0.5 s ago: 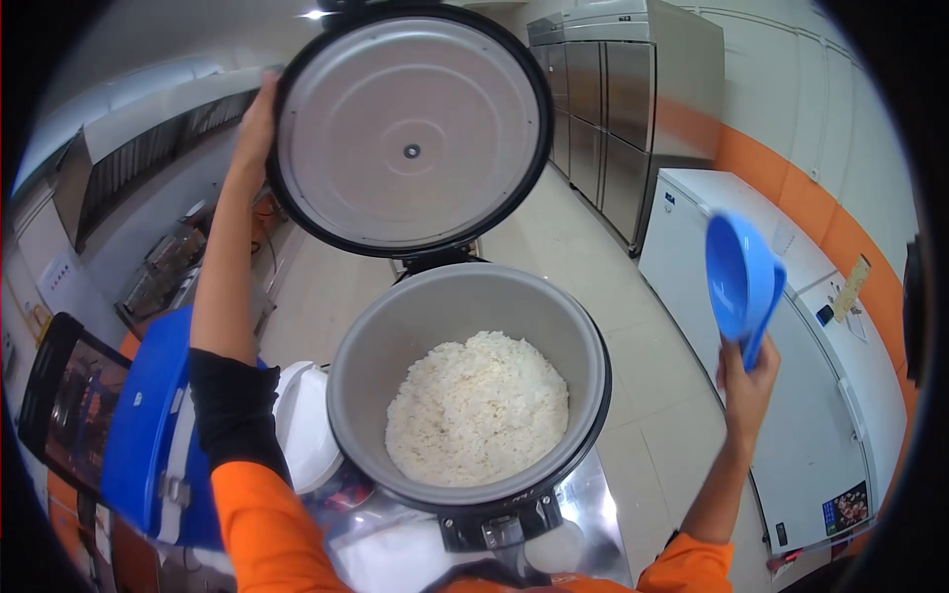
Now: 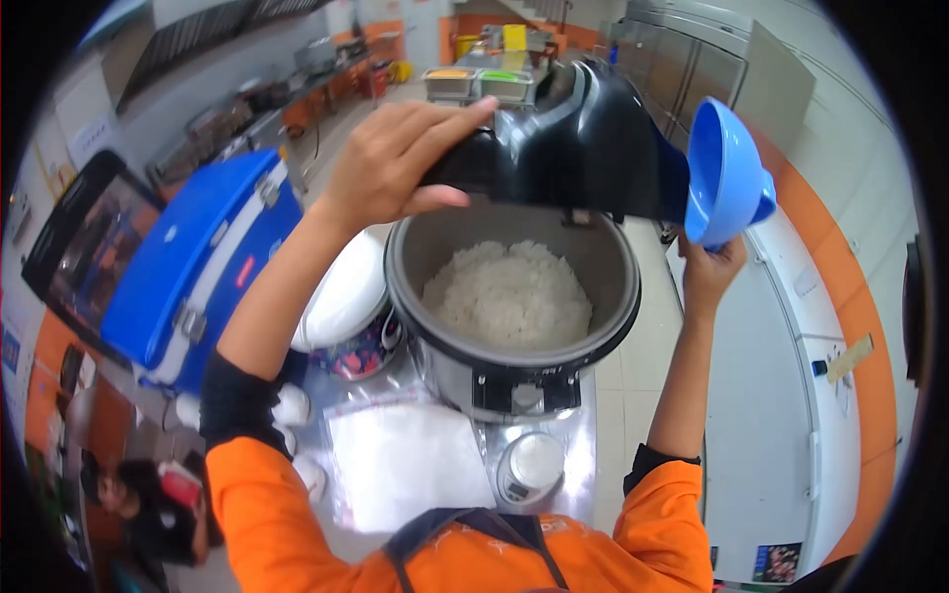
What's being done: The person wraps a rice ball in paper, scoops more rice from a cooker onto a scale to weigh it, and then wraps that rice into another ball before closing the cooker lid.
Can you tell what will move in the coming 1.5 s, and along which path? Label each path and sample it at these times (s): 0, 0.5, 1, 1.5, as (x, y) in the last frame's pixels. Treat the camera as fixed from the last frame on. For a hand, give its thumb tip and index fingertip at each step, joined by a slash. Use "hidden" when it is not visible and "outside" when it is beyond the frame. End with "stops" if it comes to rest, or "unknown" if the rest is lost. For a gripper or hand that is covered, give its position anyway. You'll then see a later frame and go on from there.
black rice cooker lid: (556, 148) (520, 254) (512, 251) (510, 234)
blue plastic rice scoop: (725, 175) (688, 249) (629, 217) (531, 181)
left hand: (470, 208)/(487, 108) (464, 343)/(495, 301) (444, 325)/(479, 305) (377, 518)/(368, 502)
right hand: (682, 216)/(694, 206) (662, 306)/(670, 290) (630, 273)/(632, 271) (567, 201)/(573, 179)

